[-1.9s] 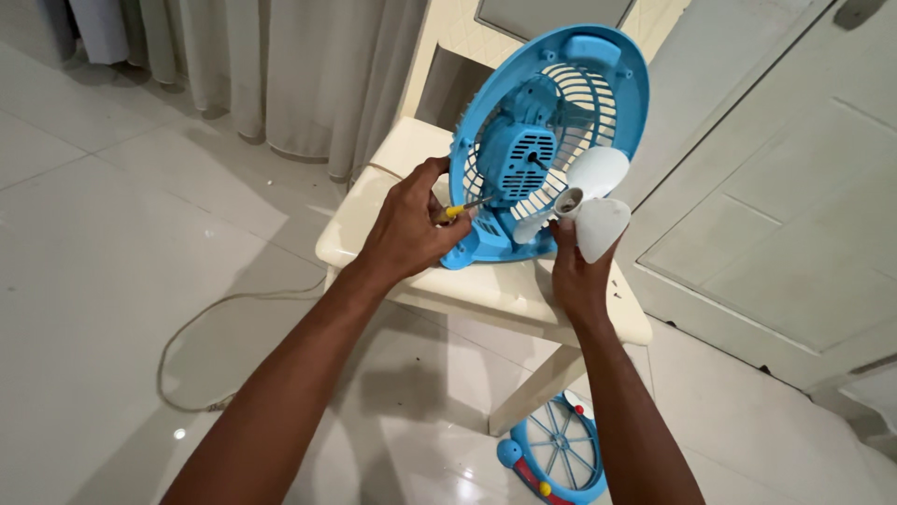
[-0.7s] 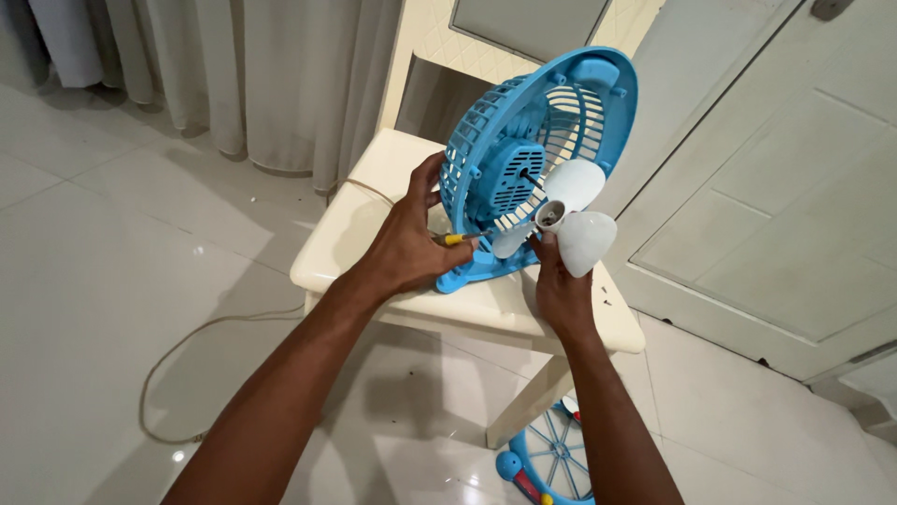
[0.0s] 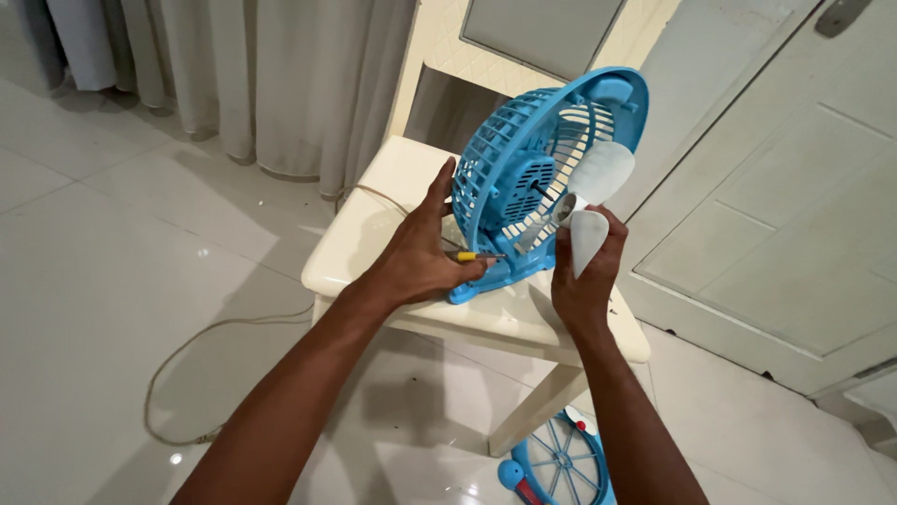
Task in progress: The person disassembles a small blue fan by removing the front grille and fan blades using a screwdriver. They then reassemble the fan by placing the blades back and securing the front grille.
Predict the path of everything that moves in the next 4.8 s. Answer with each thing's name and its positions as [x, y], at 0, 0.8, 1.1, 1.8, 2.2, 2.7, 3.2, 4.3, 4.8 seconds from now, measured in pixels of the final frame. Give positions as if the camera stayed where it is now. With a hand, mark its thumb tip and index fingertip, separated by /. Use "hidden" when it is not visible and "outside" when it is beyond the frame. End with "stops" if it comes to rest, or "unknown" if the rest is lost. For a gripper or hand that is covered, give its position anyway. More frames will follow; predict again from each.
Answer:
white three-blade fan propeller: [583, 203] [567, 193] [567, 192] [563, 197] [556, 203] stops
right hand: [563, 228]/[593, 209] [555, 219]/[580, 199] [555, 219]/[580, 199] [555, 223]/[568, 193] [551, 222]/[563, 191] [545, 218]/[563, 188] [546, 212]/[564, 187] [538, 217]/[559, 184] [565, 219]/[607, 191]

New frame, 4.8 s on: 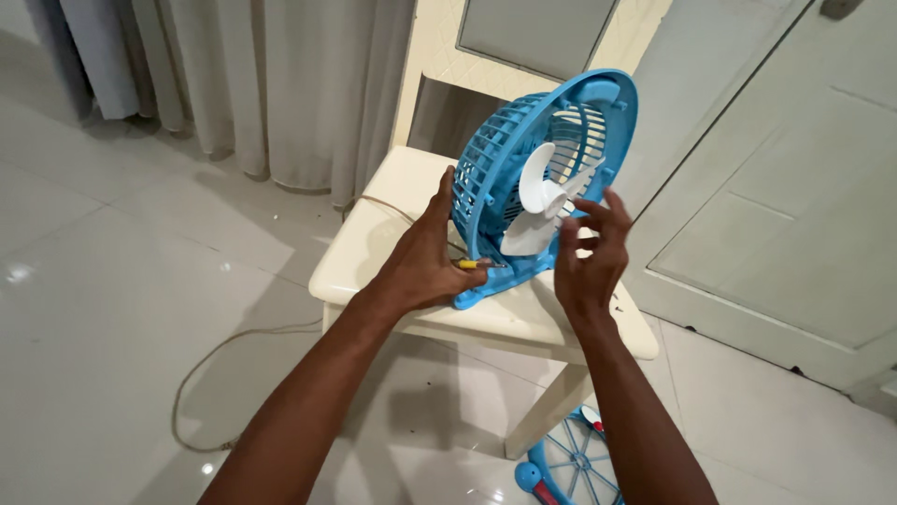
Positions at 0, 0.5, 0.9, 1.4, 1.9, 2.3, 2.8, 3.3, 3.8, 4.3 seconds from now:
blue fan body with rear cage: [537, 180] [538, 181] [541, 185] [534, 182] [523, 177] [518, 173] [521, 173] [521, 184] [519, 172] [518, 167]
yellow-handled screwdriver: [468, 264] [462, 263] [457, 264] [450, 258] [410, 248] [393, 199] hidden hidden hidden [380, 171]
left hand: [490, 275]/[446, 163] [485, 272]/[451, 164] [477, 271]/[449, 164] [470, 262]/[455, 163] [450, 230]/[439, 184] [414, 212]/[418, 212] [444, 247]/[448, 226] [447, 200]/[424, 204] [441, 193]/[422, 193] [404, 160]/[412, 187]
right hand: [563, 219]/[604, 188] [595, 222]/[620, 207] [585, 221]/[614, 207] [571, 222]/[576, 214] [587, 222]/[576, 223] [588, 224]/[575, 231] [592, 225]/[579, 228] [594, 223]/[578, 228] [588, 224]/[580, 229] [585, 227]/[582, 237]

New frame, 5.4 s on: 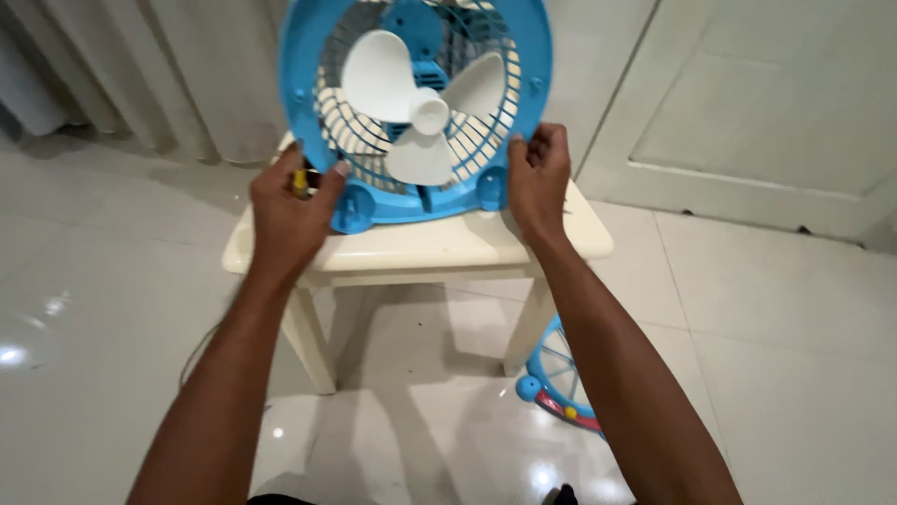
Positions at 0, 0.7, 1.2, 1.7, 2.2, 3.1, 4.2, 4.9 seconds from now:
blue fan body with rear cage: [416, 87] [415, 174] [394, 189] [398, 185] [405, 166] [406, 126] [421, 98] [426, 89]
blue cartoon-face front grille: [558, 376] [558, 376] [558, 376] [603, 351] [599, 350] [664, 303] [750, 214] [498, 185]
left hand: [344, 168]/[338, 155] [349, 180]/[337, 189] [339, 187]/[332, 181] [338, 185]/[334, 187] [352, 178]/[341, 156] [352, 170]/[348, 155] [346, 168]/[343, 161] [343, 170]/[340, 161]
right hand: [516, 135]/[522, 133] [649, 176]/[643, 184] [585, 335]/[592, 335] [571, 381]/[589, 367] [578, 388]/[592, 371] [629, 327]/[663, 319] [686, 249]/[725, 232] [604, 214]/[645, 188]

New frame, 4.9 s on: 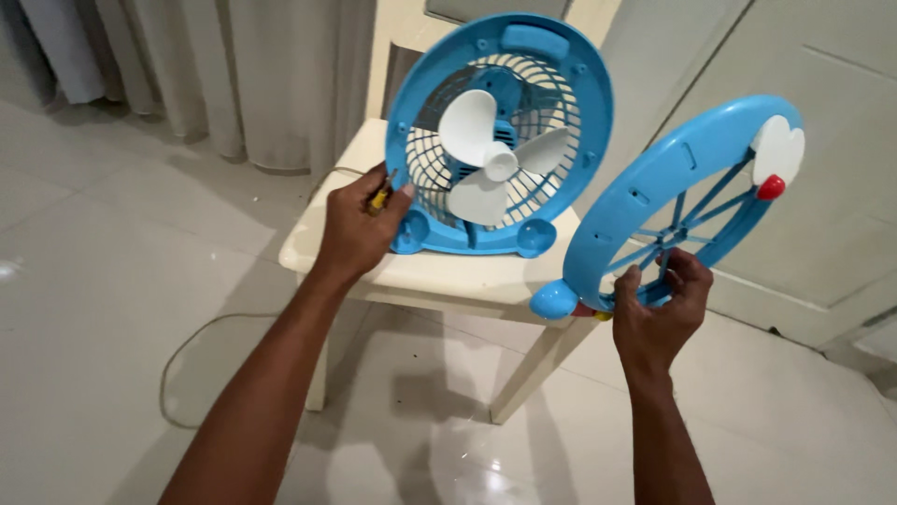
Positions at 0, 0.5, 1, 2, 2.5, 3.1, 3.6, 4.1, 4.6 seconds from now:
blue fan body with rear cage: [499, 133] [490, 130] [441, 108] [511, 148] [509, 149] [503, 146] [502, 150] [493, 152] [495, 154]
blue cartoon-face front grille: [678, 217] [621, 188] [539, 159] [500, 146] [495, 142] [497, 141] [503, 142] [500, 144] [503, 150]
yellow-handled screwdriver: [380, 198] [376, 197] [370, 193] [368, 199] [370, 206] [380, 213] [382, 215] [381, 217] [388, 221]
left hand: [411, 189]/[407, 180] [404, 184]/[404, 162] [393, 177]/[401, 164] [406, 187]/[402, 169] [418, 204]/[405, 172] [433, 218]/[412, 182] [432, 215]/[414, 190] [433, 213]/[414, 172] [433, 218]/[373, 135]
right hand: [630, 269]/[671, 252] [586, 243]/[624, 229] [519, 221]/[556, 195] [491, 209]/[522, 183] [489, 208]/[517, 180] [489, 209]/[515, 187] [540, 262]/[577, 218] [528, 256]/[555, 224] [527, 258]/[555, 228]

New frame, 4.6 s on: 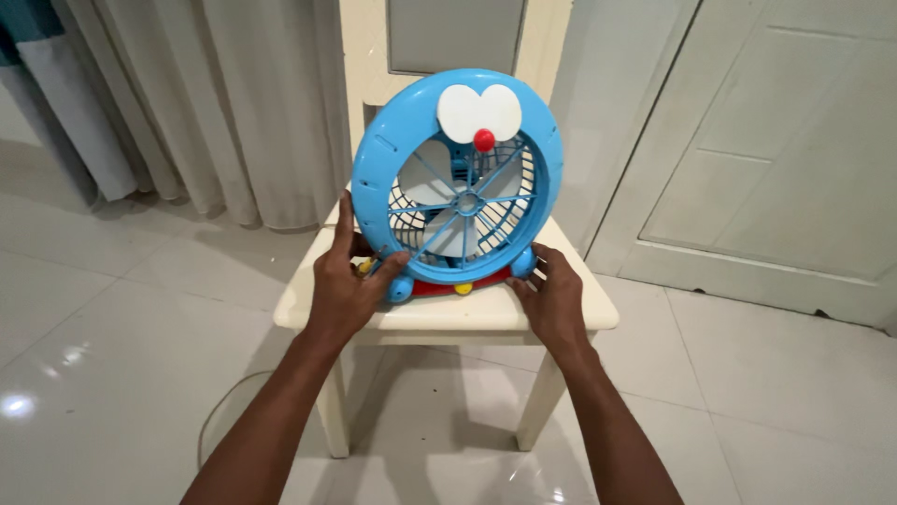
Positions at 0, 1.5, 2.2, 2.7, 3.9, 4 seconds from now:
yellow-handled screwdriver: [366, 267] [383, 194] [380, 197] [367, 201] [382, 232] [390, 234]
left hand: [407, 257]/[342, 192] [411, 189]/[375, 126] [412, 193]/[373, 127] [411, 206]/[365, 141] [411, 232]/[366, 184] [419, 230]/[369, 183]
right hand: [511, 280]/[533, 247] [508, 289]/[530, 256] [515, 266]/[534, 239] [534, 231]/[537, 211] [486, 266]/[517, 229] [424, 300]/[452, 253]

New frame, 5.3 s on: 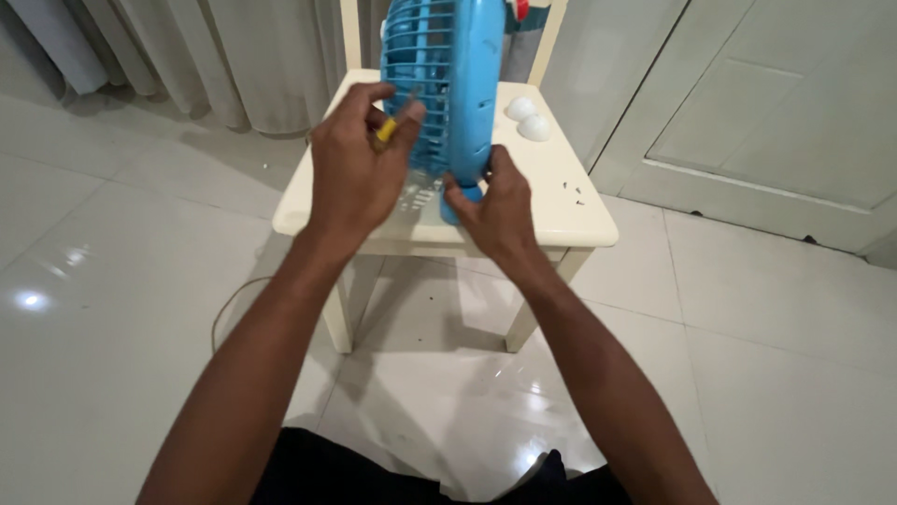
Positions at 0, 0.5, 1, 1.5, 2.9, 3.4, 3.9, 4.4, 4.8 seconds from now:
blue fan body with rear cage: [428, 84] [468, 104] [477, 110] [448, 100] [473, 76] [502, 76] [486, 109] [481, 111] [479, 115]
blue cartoon-face front grille: [481, 87] [535, 102] [555, 108] [563, 104] [561, 77] [556, 82] [559, 114] stops
yellow-handled screwdriver: [387, 129] [336, 137] [334, 151] [337, 132] [372, 73] [536, 90] [551, 6] stops
left hand: [421, 110]/[396, 94] [358, 114]/[353, 116] [355, 129]/[356, 136] [354, 102]/[346, 96] [419, 55]/[378, 23] [561, 70]/[551, 26] [583, 24]/[553, 7] [582, 21]/[546, 15] [586, 21]/[550, 14]
right hand: [449, 181]/[482, 166] [502, 174]/[514, 151] [513, 174]/[523, 149] [533, 154]/[531, 153] [518, 167]/[539, 139] [515, 166]/[535, 141] [514, 174]/[531, 144] [605, 189]/[601, 179] [584, 206]/[585, 203]

